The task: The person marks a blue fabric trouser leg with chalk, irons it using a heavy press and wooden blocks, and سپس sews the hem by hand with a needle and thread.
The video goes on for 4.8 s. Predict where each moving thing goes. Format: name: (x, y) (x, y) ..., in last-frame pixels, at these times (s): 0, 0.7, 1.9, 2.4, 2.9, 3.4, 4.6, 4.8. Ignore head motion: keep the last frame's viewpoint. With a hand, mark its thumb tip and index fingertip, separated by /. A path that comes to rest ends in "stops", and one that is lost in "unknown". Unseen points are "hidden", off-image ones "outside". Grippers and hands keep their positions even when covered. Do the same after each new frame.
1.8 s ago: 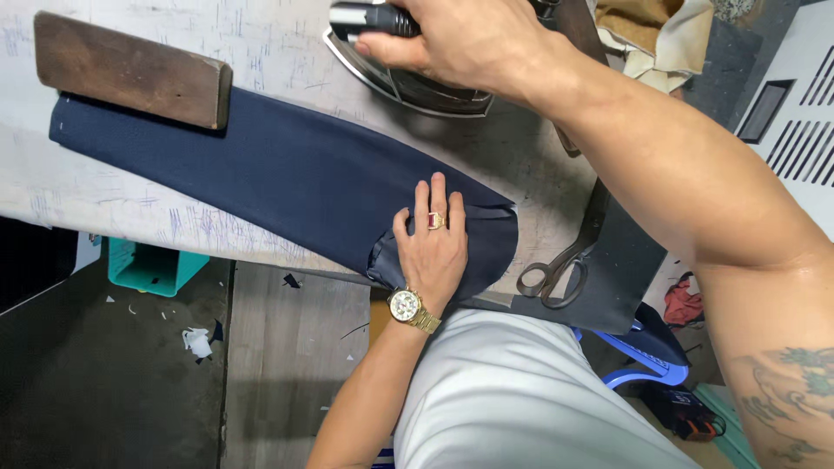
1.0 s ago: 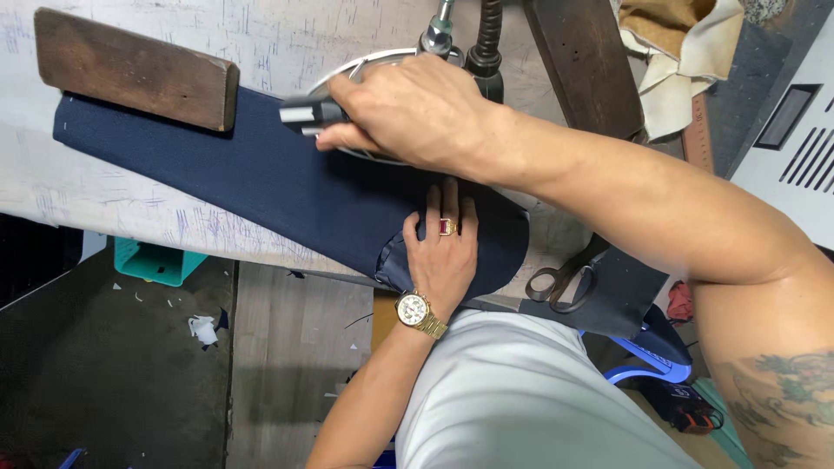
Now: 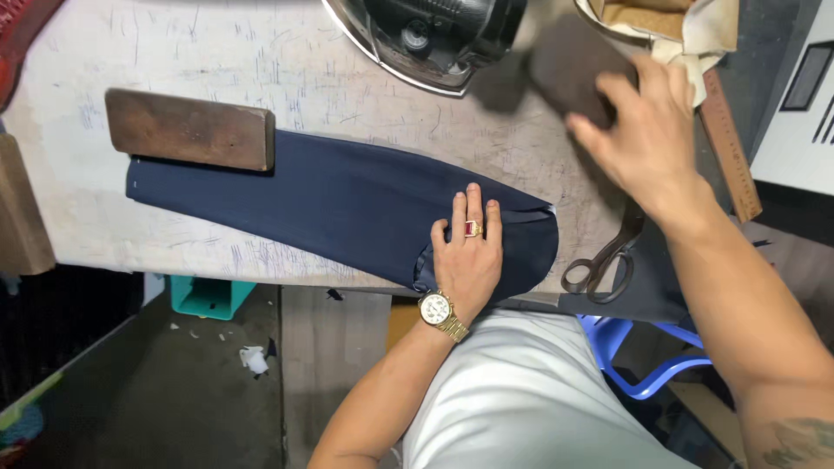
navy blue fabric piece: (345, 208) (338, 207) (383, 184) (392, 185) (389, 215) (390, 204) (420, 212) (401, 217)
long dark wooden block: (593, 85) (429, 146) (573, 134) stops
left hand: (486, 227)/(492, 201) (489, 235)/(492, 220) (374, 150)/(390, 135) (289, 136)/(296, 109) (216, 145)/(227, 140) (219, 136)/(210, 116) (191, 152)/(193, 138) (183, 175)/(188, 151)
right hand: (569, 122)/(599, 80) (427, 180)/(434, 150) (395, 181)/(401, 172) (507, 188)/(524, 175) (538, 245)/(526, 242) (532, 209)/(539, 203) (221, 161)/(230, 142) (199, 151)/(215, 130)

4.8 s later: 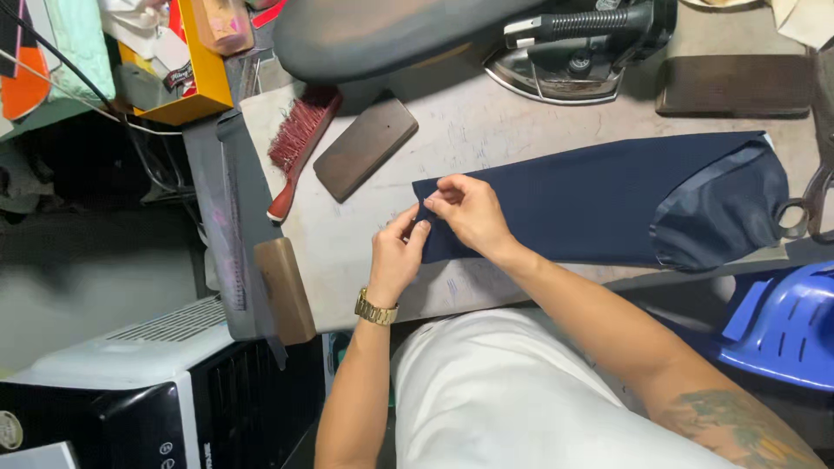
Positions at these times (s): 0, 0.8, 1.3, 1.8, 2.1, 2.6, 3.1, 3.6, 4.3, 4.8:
navy blue fabric piece: (606, 202) (625, 193) (625, 196) (620, 192) (622, 194) (624, 197) (628, 198) (625, 198) (612, 202) (579, 203)
white thread: hidden hidden hidden (440, 214) hidden hidden hidden hidden hidden (406, 200)
left hand: (422, 224)/(424, 205) (438, 224)/(445, 213) (438, 220)/(444, 218) (429, 217)/(437, 213) (436, 219)/(441, 213) (422, 210)/(432, 209) (426, 209)/(438, 203) (430, 211)/(443, 205) (444, 264)/(430, 244) (416, 229)/(392, 244)
right hand: (427, 205)/(433, 189) (453, 221)/(456, 206) (452, 216)/(454, 215) (445, 220)/(450, 213) (445, 214)/(453, 202) (461, 201)/(454, 186) (453, 200)/(451, 194) (452, 199)/(452, 201) (448, 209)/(446, 202) (612, 182)/(621, 179)

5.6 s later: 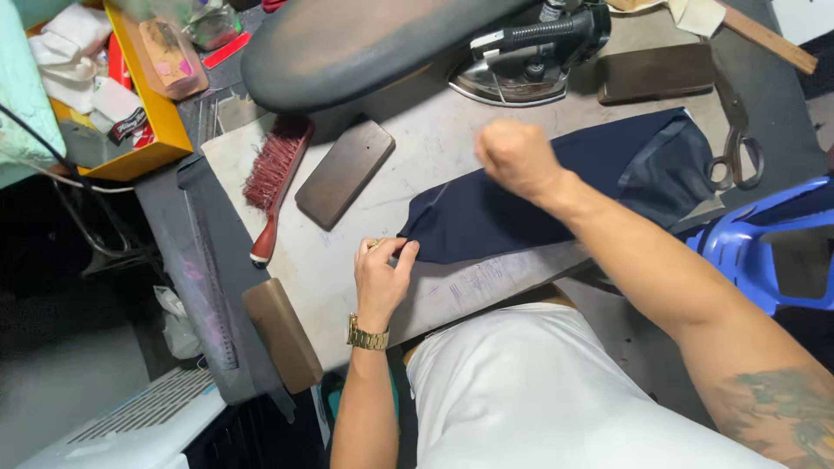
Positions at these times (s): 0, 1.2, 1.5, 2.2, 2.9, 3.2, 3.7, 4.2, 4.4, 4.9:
navy blue fabric piece: (567, 182) (571, 178) (568, 181) (561, 182) (599, 170) (599, 171) (594, 170) (589, 169) stops
white thread: (433, 202) (429, 221) (473, 244) hidden hidden hidden hidden hidden hidden hidden
left hand: (413, 246)/(410, 248) (402, 222)/(410, 207) (410, 221)/(414, 212) (428, 238)/(427, 229) (474, 215)/(479, 216) (468, 213)/(473, 216) (473, 217)/(476, 217) (471, 221)/(476, 220) (460, 215)/(465, 218) (458, 221)/(463, 224)
right hand: (480, 141)/(494, 156) (432, 221)/(440, 240) (526, 255)/(540, 275) (556, 299)/(548, 288) (493, 212)/(488, 199) (500, 211)/(490, 196) (488, 221)/(488, 214) (487, 216)/(487, 219) (481, 218)/(480, 223) (476, 223)/(477, 217)

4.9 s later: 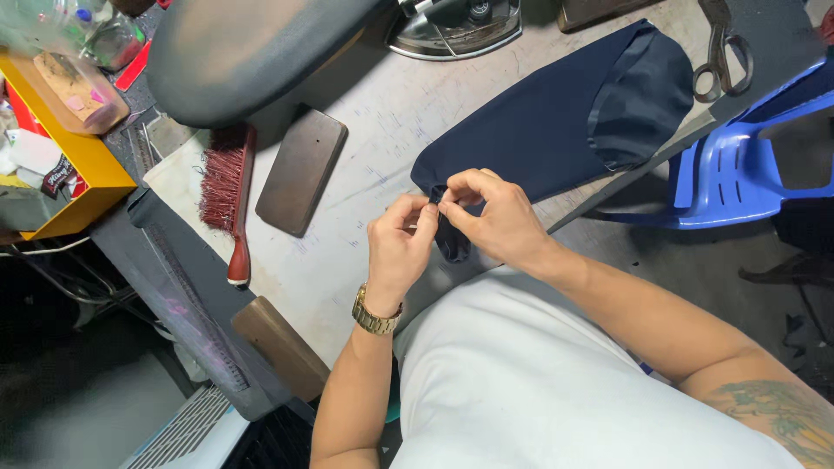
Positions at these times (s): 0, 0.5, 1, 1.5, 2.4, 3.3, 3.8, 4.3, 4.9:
navy blue fabric piece: (553, 125) (559, 124) (550, 127) (546, 128) (540, 134) (516, 154) (534, 140) (559, 141) (542, 135)
steam iron: (456, 23) (456, 23) (456, 23) (456, 23) (456, 23) (456, 23) (456, 23) (456, 23) outside
grey padded sleeve board: (258, 52) (258, 52) (258, 52) (258, 52) (258, 52) (258, 52) (258, 52) (258, 52) outside
left hand: (427, 206)/(433, 208) (428, 207)/(434, 213) (427, 208)/(434, 202) (422, 218)/(421, 217) (426, 242)/(427, 242) (413, 275)/(419, 275) (401, 222)/(368, 201) (362, 221)/(335, 212) (295, 39)/(309, 58)
right hand: (446, 206)/(446, 200) (443, 204)/(443, 203) (443, 204)/(439, 206) (432, 216)/(426, 215) (442, 210)/(437, 209) (418, 293)/(404, 277) (681, 251)/(649, 226) (571, 89)/(561, 83) outside

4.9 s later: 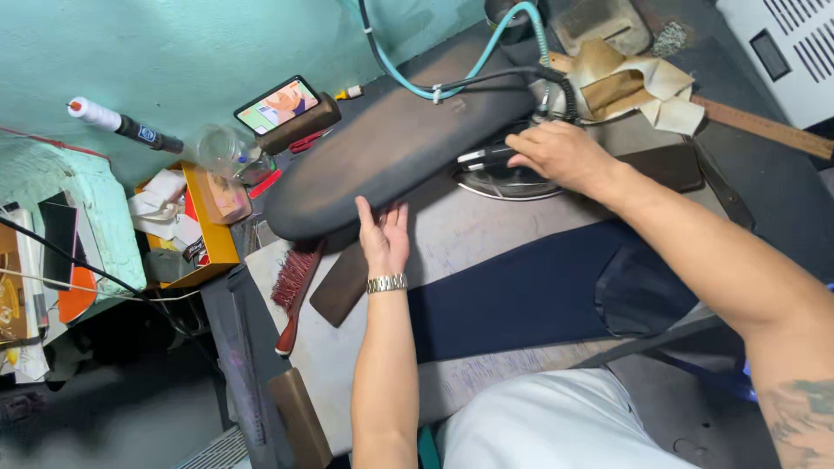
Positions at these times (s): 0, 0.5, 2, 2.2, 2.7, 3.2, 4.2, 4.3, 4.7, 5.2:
navy blue fabric piece: (534, 293) (534, 293) (429, 243) (482, 285) (475, 290) (452, 300) (484, 290) (484, 285) (476, 290) (484, 281)
steam iron: (517, 163) (552, 144) (548, 167) stops
grey padded sleeve board: (397, 141) (302, 217) (513, 350) stops
left hand: (359, 194)/(373, 198) (261, 278)/(270, 262) (315, 420)/(307, 398) (346, 408)/(344, 379) (462, 370)/(435, 353) (291, 391)/(314, 416) (377, 332)/(373, 318) (413, 335)/(412, 311) (322, 388)/(341, 389) (342, 378)/(351, 399)
right hand: (511, 161)/(507, 138) (512, 183)/(518, 153) unknown

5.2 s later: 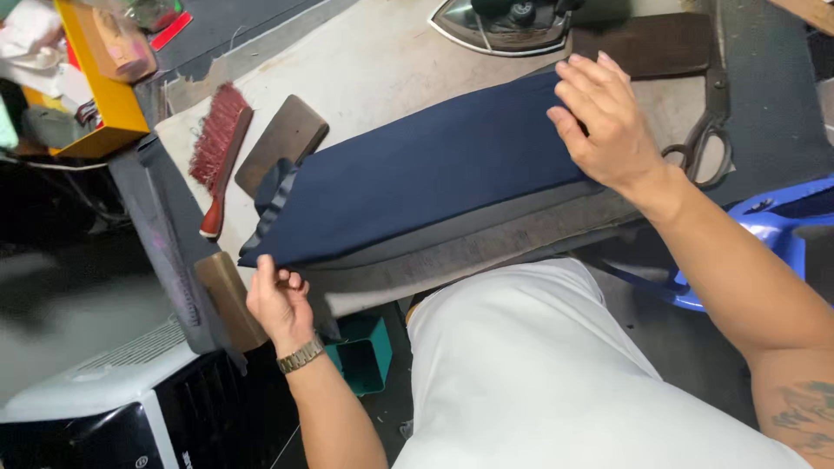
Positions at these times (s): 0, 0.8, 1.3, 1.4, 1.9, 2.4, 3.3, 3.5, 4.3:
navy blue fabric piece: (427, 163) (422, 168) (415, 163) (415, 162) (407, 169) (402, 171) (440, 163) (438, 158) (435, 164)
left hand: (263, 257)/(273, 278) (331, 256)/(331, 241) (282, 242)/(283, 247) (282, 241)/(282, 245) (296, 249)/(291, 239) (250, 268)/(242, 269) (441, 176)/(448, 148) (478, 183)/(489, 153) (272, 252)/(288, 268)
right hand: (553, 107)/(557, 86) (488, 174)/(495, 154) (510, 196)/(520, 160) (509, 199)/(519, 159) (375, 245)/(379, 241) (448, 174)/(452, 177) (553, 150)/(596, 116) (566, 146)/(605, 110) (570, 117)/(572, 98)

